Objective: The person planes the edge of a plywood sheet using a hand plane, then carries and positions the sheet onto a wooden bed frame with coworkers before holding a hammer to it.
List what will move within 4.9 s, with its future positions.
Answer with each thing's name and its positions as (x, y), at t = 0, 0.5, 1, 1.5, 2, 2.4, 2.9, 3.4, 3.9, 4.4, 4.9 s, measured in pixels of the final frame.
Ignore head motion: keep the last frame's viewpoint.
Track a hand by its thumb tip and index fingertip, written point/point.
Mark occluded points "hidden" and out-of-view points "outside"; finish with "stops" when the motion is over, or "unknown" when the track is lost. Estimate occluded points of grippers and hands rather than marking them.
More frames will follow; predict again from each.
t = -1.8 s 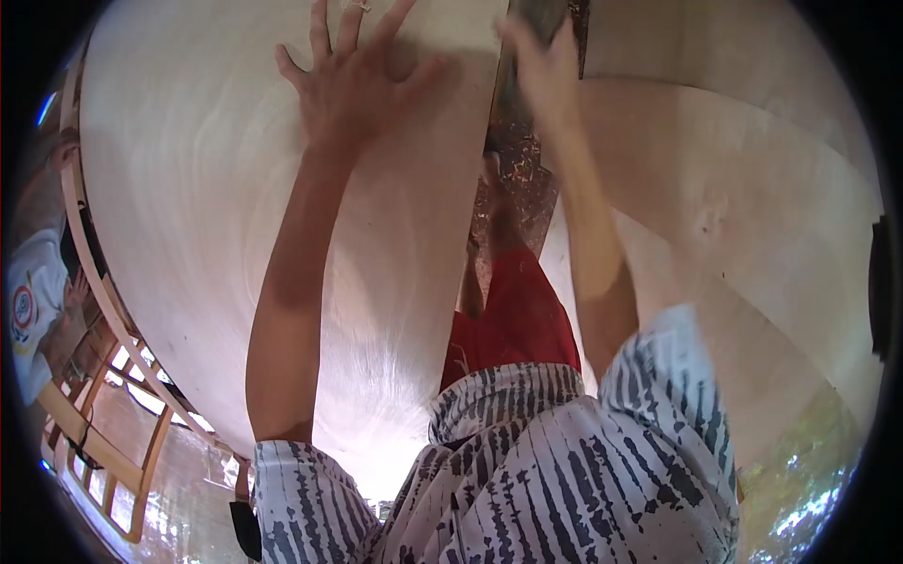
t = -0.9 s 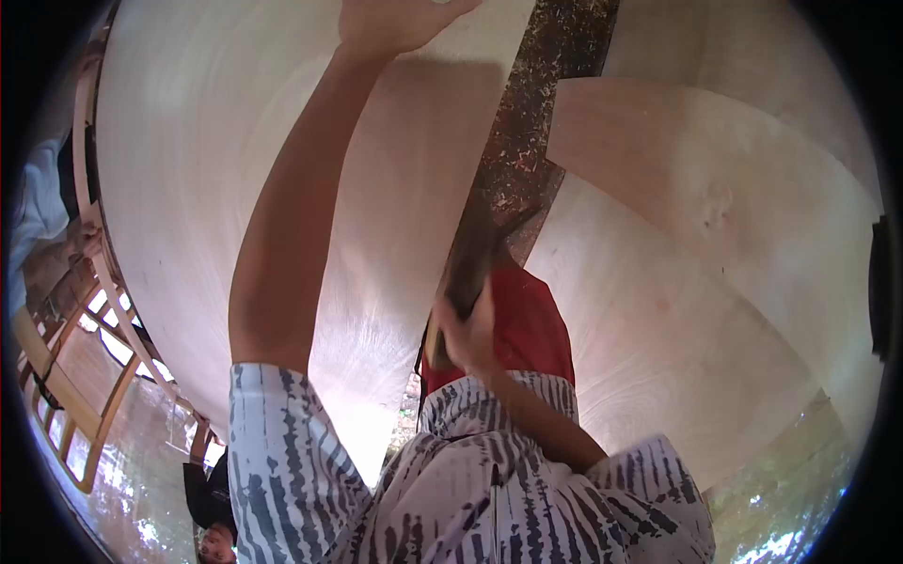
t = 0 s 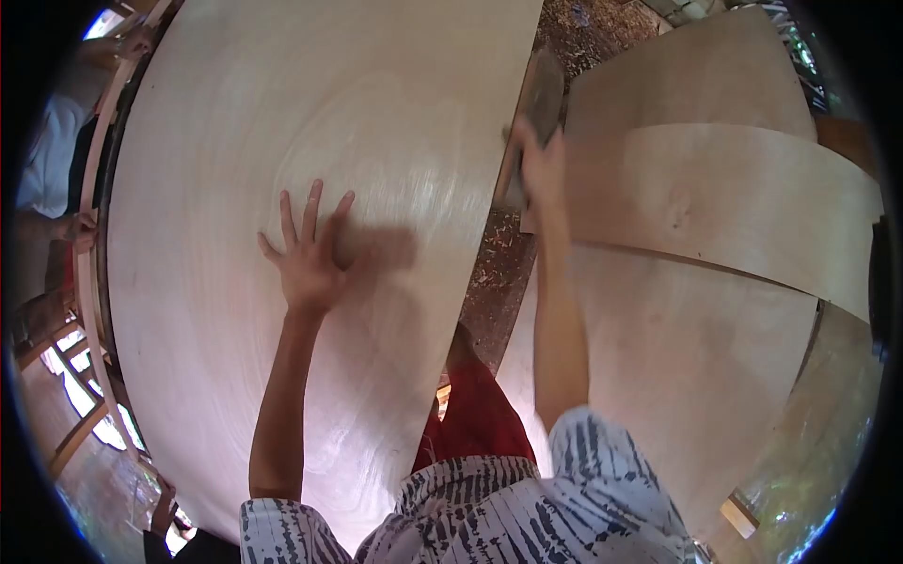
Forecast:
wooden hand plane: (535, 120) (487, 299) (569, 8) (566, 30) (478, 336) (534, 161) (500, 307) (451, 428) (495, 288) (472, 262) (507, 240)
left hand: (366, 250)/(348, 196) (378, 254)/(356, 199) (369, 277)/(347, 220) (374, 284)/(346, 230) (363, 267)/(342, 208) (372, 254)/(351, 197) unknown
right hand: (518, 119)/(530, 110) (469, 304)/(492, 273) (555, 10)/(559, 12) (553, 30)/(561, 31) (455, 353)/(484, 318) (508, 176)/(526, 158) (481, 312)/(504, 282) (433, 441)/(458, 405) (461, 320)/(497, 288) (441, 300)/(467, 267) (470, 275)/(495, 241)

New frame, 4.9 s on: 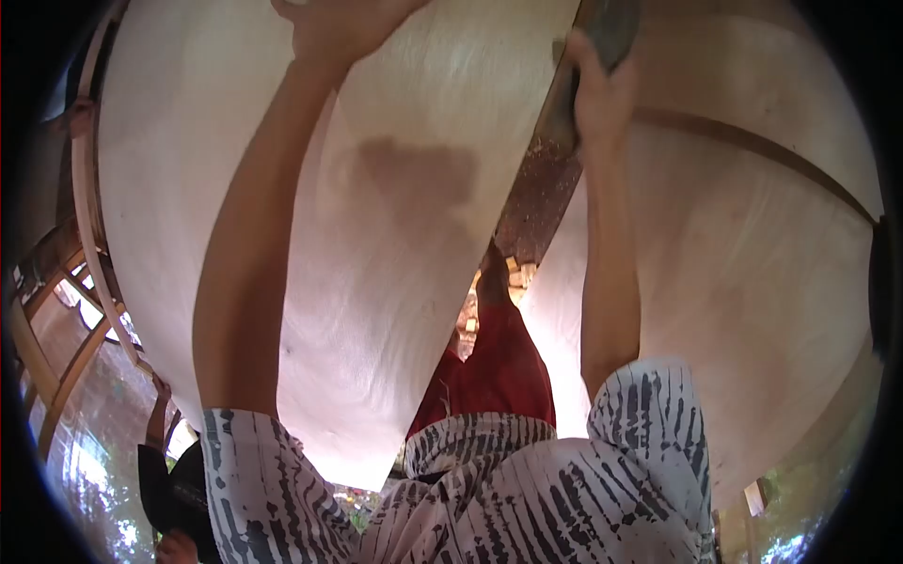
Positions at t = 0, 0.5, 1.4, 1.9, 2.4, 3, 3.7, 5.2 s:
wooden hand plane: (602, 35) (475, 378) (423, 448) (404, 517) (396, 466) (419, 464) (398, 499) (422, 427)
right hand: (559, 58)/(583, 44) (467, 405)/(476, 374) unknown

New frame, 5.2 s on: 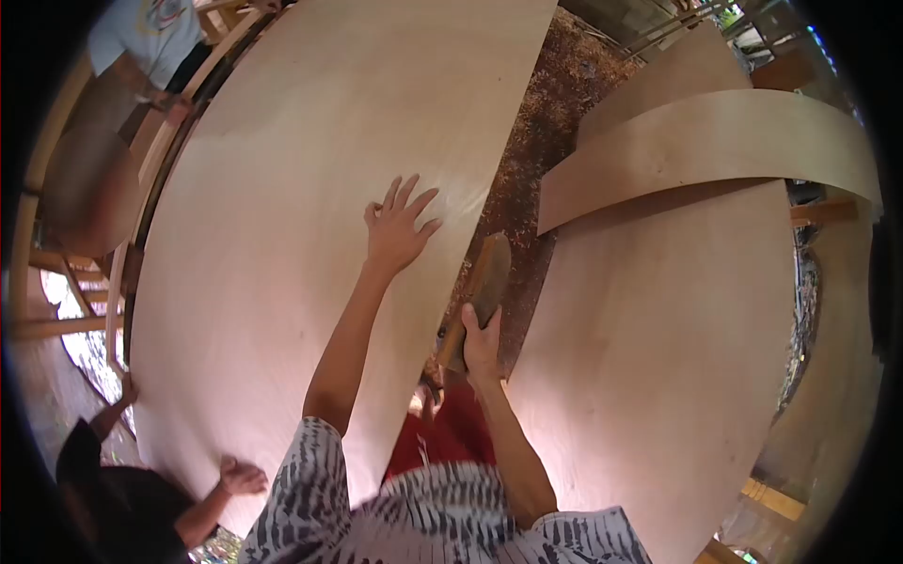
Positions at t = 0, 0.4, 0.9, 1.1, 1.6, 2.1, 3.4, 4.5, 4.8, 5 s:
wooden hand plane: (478, 299) (523, 148) (521, 144) (537, 105) (524, 141) (514, 187) (509, 187) (462, 320) (493, 225) (443, 369)
left hand: (432, 215)/(429, 190) (455, 169)/(445, 134) stops
right hand: (468, 309)/(488, 295) (523, 142)/(529, 147) (519, 135)/(526, 136) (531, 101)/(537, 109) (519, 147)/(525, 149) (505, 190)/(516, 188) (505, 187)/(510, 185) (448, 326)/(467, 313) (477, 242)/(492, 236) (432, 372)/(454, 356)

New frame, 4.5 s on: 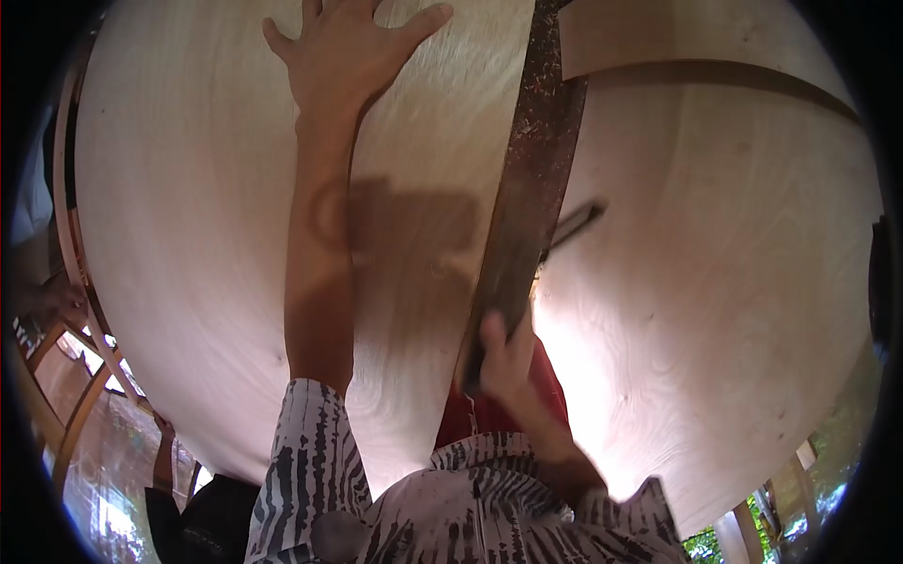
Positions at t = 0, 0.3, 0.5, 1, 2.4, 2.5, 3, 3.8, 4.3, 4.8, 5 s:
wooden hand plane: (505, 282) (546, 114) (484, 347) (506, 264) (503, 300) (530, 187) (505, 291) (534, 104) (490, 312) (468, 354) (450, 399)
right hand: (487, 306)/(511, 260) (520, 156)/(541, 129) (471, 362)/(496, 316) (486, 302)/(516, 258) (480, 331)/(508, 282) (505, 224)/(535, 182) (489, 320)/(513, 267) (525, 115)/(545, 98) (476, 325)/(502, 284) (448, 379)/(471, 342) (458, 432)/(472, 402)

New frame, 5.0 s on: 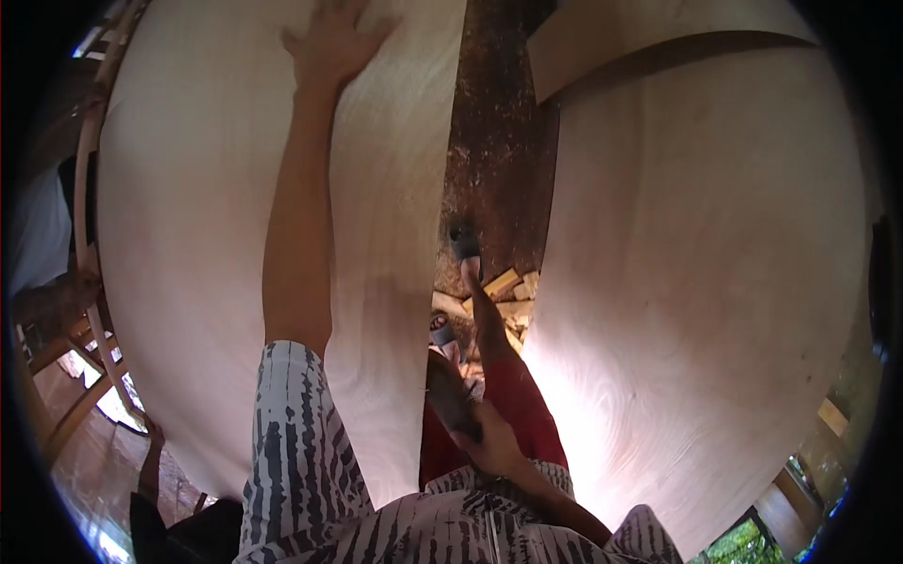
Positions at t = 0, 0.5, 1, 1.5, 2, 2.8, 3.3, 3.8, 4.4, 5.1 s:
wooden hand plane: (449, 395) (572, 361) (505, 398) (539, 374) (538, 395) (484, 215) (468, 264) (457, 364) (458, 406) (460, 398)
left hand: (401, 28)/outside (503, 381)/(505, 377) (490, 411)/(497, 376) (530, 405)/(524, 357) (514, 403)/(517, 371) (350, 288)/(315, 249) (351, 290)/(315, 252) (356, 292)/(321, 257) stops
right hand: (459, 430)/(472, 399) (570, 372)/(571, 356) (506, 428)/(503, 394) (539, 383)/(510, 366) (537, 412)/(524, 403) (482, 215)/(495, 191) (461, 250)/(483, 217) (444, 374)/(468, 339) (442, 420)/(466, 384) (442, 410)/(464, 376)

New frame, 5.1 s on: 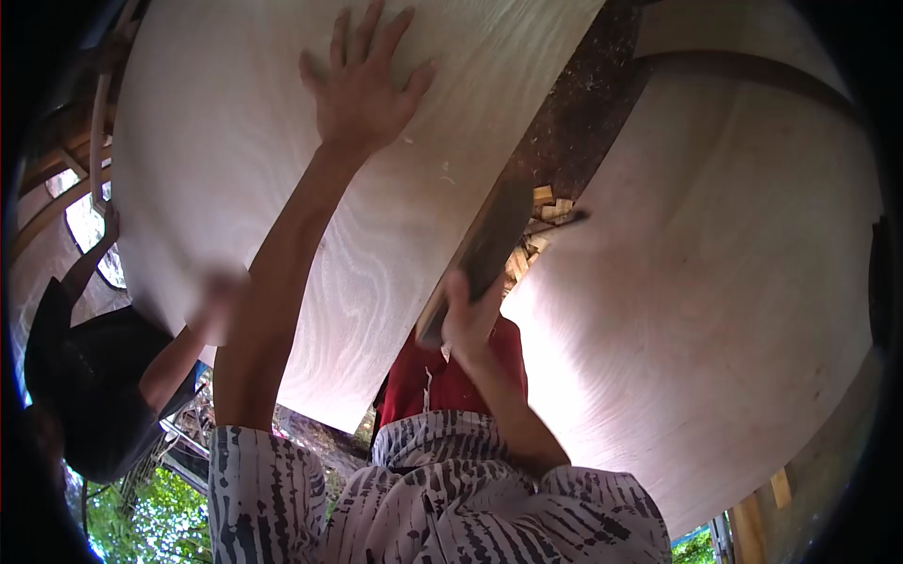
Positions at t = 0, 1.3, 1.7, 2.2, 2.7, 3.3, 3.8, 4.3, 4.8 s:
wooden hand plane: (481, 254) (531, 360) (514, 366) (546, 369) (533, 392) (481, 378) (465, 392) (474, 388) (492, 371)
left hand: (429, 65)/(406, 12) (485, 348)/(499, 332) (497, 367)/(519, 362) (534, 369)/(546, 373) (503, 361)/(518, 356) (486, 384)/(490, 360) (370, 410)/(368, 372) (169, 535)/(142, 504) (154, 512)/(133, 481)
right hand: (457, 259)/(493, 232) (541, 385)/(508, 368) (525, 385)/(501, 368) (550, 383)/(527, 367) (540, 428)/(529, 406) (493, 390)/(482, 376) (455, 372)/(447, 367) (467, 374)/(460, 368) (490, 355)/(482, 351)

